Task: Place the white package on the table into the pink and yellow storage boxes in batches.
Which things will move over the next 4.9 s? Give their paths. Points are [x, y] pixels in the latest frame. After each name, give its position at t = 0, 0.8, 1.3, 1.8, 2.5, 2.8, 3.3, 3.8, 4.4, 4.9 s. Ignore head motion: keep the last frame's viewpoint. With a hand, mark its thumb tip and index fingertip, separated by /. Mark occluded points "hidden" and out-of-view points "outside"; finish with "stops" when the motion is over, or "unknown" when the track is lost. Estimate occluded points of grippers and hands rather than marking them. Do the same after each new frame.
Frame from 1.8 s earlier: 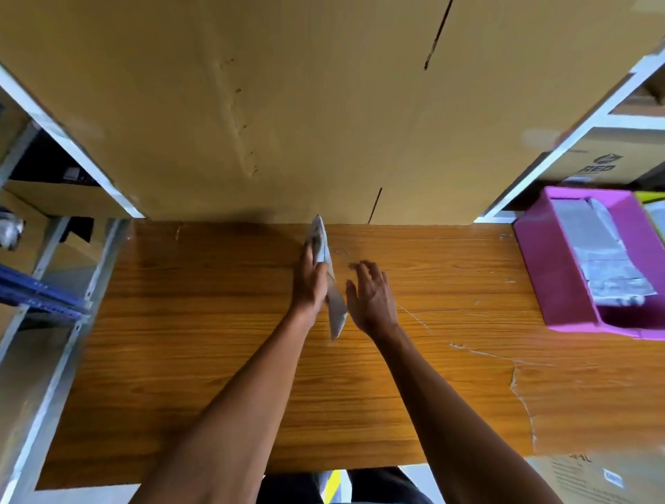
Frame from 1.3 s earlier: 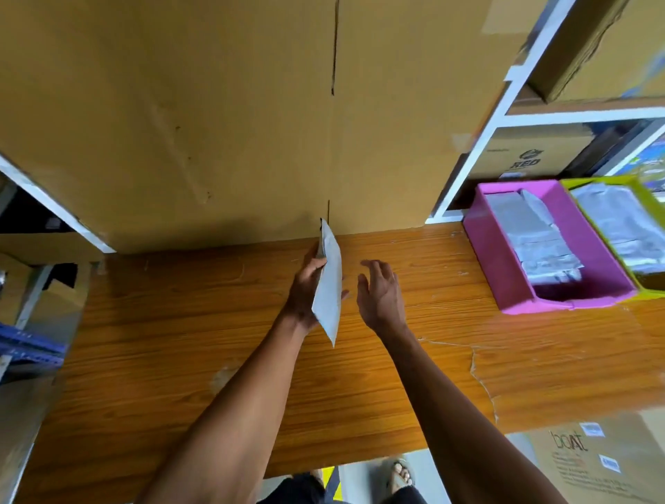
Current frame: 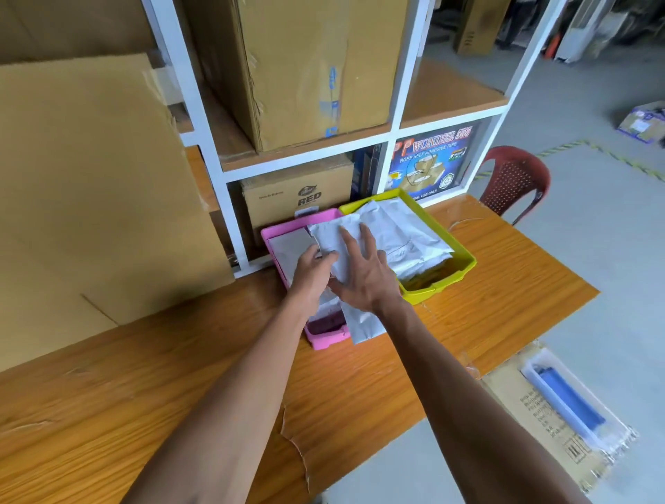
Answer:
white package: [348, 275] [332, 256] [337, 258] [336, 262] [336, 258] [333, 246] [340, 256] stops
pink storage box: [310, 279] [310, 279] [310, 279] [310, 279] [310, 279] [310, 279] [310, 279] [328, 274] [321, 276] [320, 275]
left hand: [337, 253]/[333, 258] [300, 250]/[297, 236] [309, 244]/[300, 227] [314, 249]/[301, 233] [318, 258]/[304, 241] [318, 277]/[311, 269] [345, 292]/[329, 279] [386, 319]/[383, 288] [384, 316]/[379, 290] [380, 317]/[377, 292]
right hand: [325, 280]/[344, 228] [320, 250]/[325, 219] [319, 239]/[312, 225] [322, 242]/[315, 234] [326, 251]/[323, 238] [333, 259]/[328, 256] [382, 280]/[379, 270] [414, 299]/[410, 274] [425, 294]/[413, 272] [424, 294]/[413, 273]

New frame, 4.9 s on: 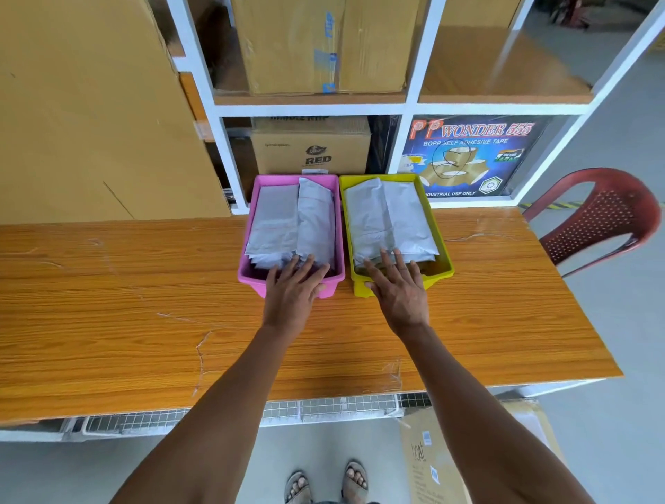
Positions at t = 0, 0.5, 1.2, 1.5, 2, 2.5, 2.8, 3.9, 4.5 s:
white package: [316, 222] [316, 222] [354, 226] [371, 225] [407, 225] [425, 224] [435, 222] stops
pink storage box: [294, 235] [298, 235] [332, 239] [347, 237] [379, 236] [397, 236] [407, 236] stops
yellow storage box: [395, 233] [395, 233] [427, 241] [442, 240] [469, 238] [484, 237] [493, 237] [494, 228] [492, 230]
left hand: [316, 288]/[322, 264] [320, 290]/[329, 271] [355, 294]/[368, 279] [379, 293]/[391, 277] [428, 291]/[440, 277] [455, 291]/[468, 276] [468, 290]/[482, 274] [480, 285]/[491, 272] [481, 286]/[493, 273]
right hand: [372, 284]/[371, 260] [373, 287]/[371, 263] [406, 292]/[404, 270] [430, 292]/[427, 270] [480, 291]/[475, 269] [509, 289]/[503, 267] [523, 287]/[515, 265] [538, 276]/[522, 265] [539, 278]/[525, 265]

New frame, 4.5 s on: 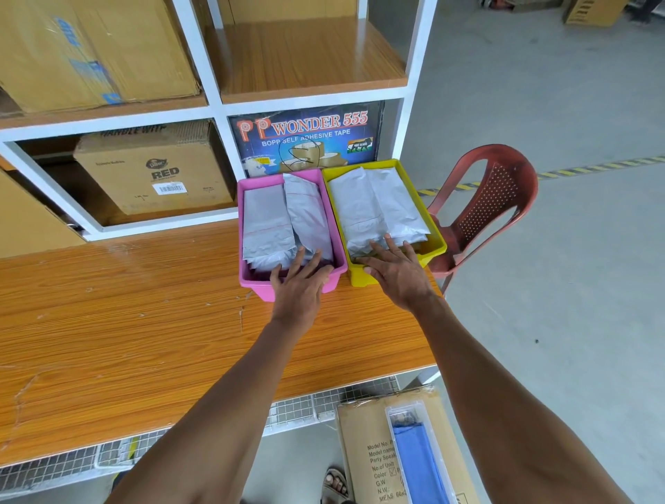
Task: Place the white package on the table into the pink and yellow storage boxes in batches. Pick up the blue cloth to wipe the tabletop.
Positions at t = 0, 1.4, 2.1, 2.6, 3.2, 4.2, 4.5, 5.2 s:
yellow storage box: [382, 219] [385, 234] stops
left hand: [315, 284]/[327, 269] [344, 369]/[355, 354] [393, 456]/[404, 445] [418, 456]/[430, 449] [414, 451]/[427, 451] [422, 464]/[434, 459] [415, 460]/[422, 459] [415, 464]/[421, 452]
right hand: [369, 269]/[362, 256] [385, 375]/[387, 359] [425, 503]/[430, 488] outside/[434, 500] outside/[441, 494] [434, 498]/[435, 498] outside/[438, 495] [434, 499]/[435, 482]

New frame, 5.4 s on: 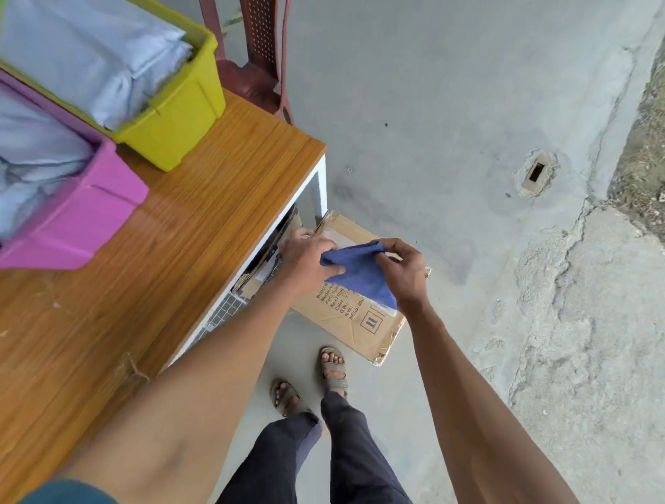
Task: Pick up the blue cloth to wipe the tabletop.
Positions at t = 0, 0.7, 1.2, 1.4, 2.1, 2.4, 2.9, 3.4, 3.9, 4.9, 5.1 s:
blue cloth: [359, 272] [197, 310] [4, 445] outside outside outside outside outside outside outside outside
left hand: [343, 269]/[336, 253] [148, 312]/[128, 319] outside outside outside outside outside outside outside outside outside
right hand: [382, 260]/[372, 250] [202, 240]/[198, 239] outside outside outside outside outside outside outside outside outside

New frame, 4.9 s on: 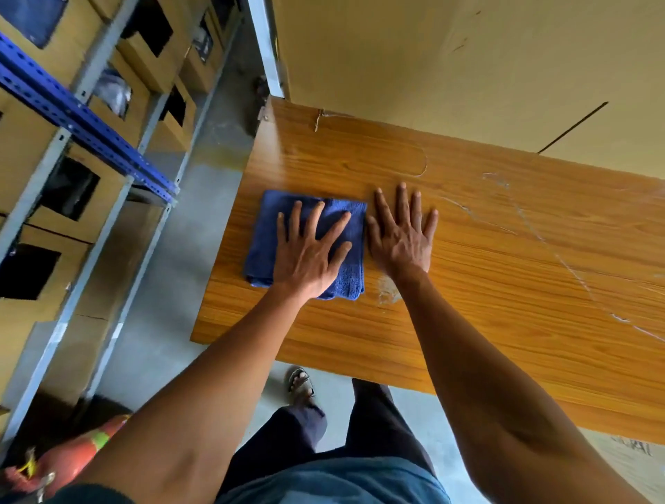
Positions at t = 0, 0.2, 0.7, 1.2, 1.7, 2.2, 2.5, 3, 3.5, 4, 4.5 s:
blue cloth: [306, 245] [304, 225] [297, 150] [290, 161] [289, 186] [283, 178] [288, 140] [285, 156] [290, 196] [290, 175] [293, 174]
left hand: [346, 243]/[343, 213] [337, 221]/[338, 193] [332, 145]/[325, 120] [319, 153]/[315, 127] [320, 181]/[298, 154] [315, 174]/[293, 142] [319, 137]/[291, 108] [317, 152]/[288, 122] [312, 211]/[326, 174] [321, 156]/[292, 130] [322, 158]/[292, 130]
right hand: [374, 216]/[386, 189] [370, 202]/[385, 175] [369, 166]/[387, 141] [369, 164]/[389, 138] stops

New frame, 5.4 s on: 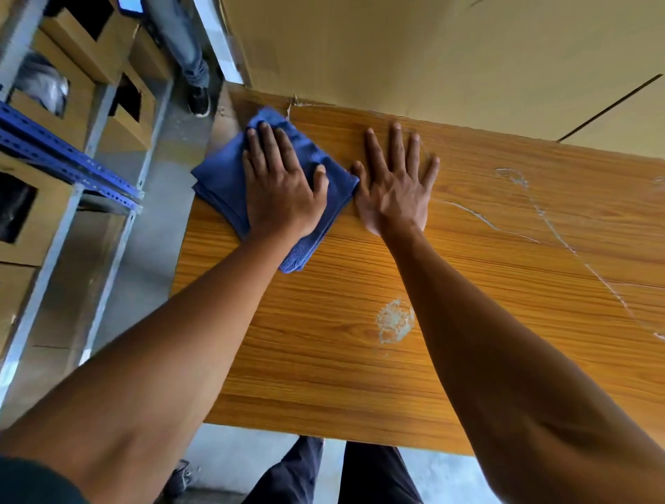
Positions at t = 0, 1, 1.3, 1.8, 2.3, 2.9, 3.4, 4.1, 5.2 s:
blue cloth: [275, 188] [308, 211] [313, 165] [323, 163] [323, 202] [310, 217] [317, 206] [298, 181] [246, 207]
left hand: [316, 169]/[271, 133] [354, 212]/[348, 162] [358, 178]/[357, 127] [379, 172]/[376, 132] [375, 208]/[376, 168] [360, 223]/[362, 182] [366, 211]/[366, 171] [345, 180]/[337, 141] [292, 203]/[279, 161]
right hand: [363, 162]/[379, 129] [397, 182]/[412, 149] [395, 180]/[411, 146] [397, 179]/[411, 148] [399, 179]/[410, 148] [398, 209]/[415, 174] [402, 202]/[420, 169] [402, 204]/[419, 169] [361, 216]/[388, 180]

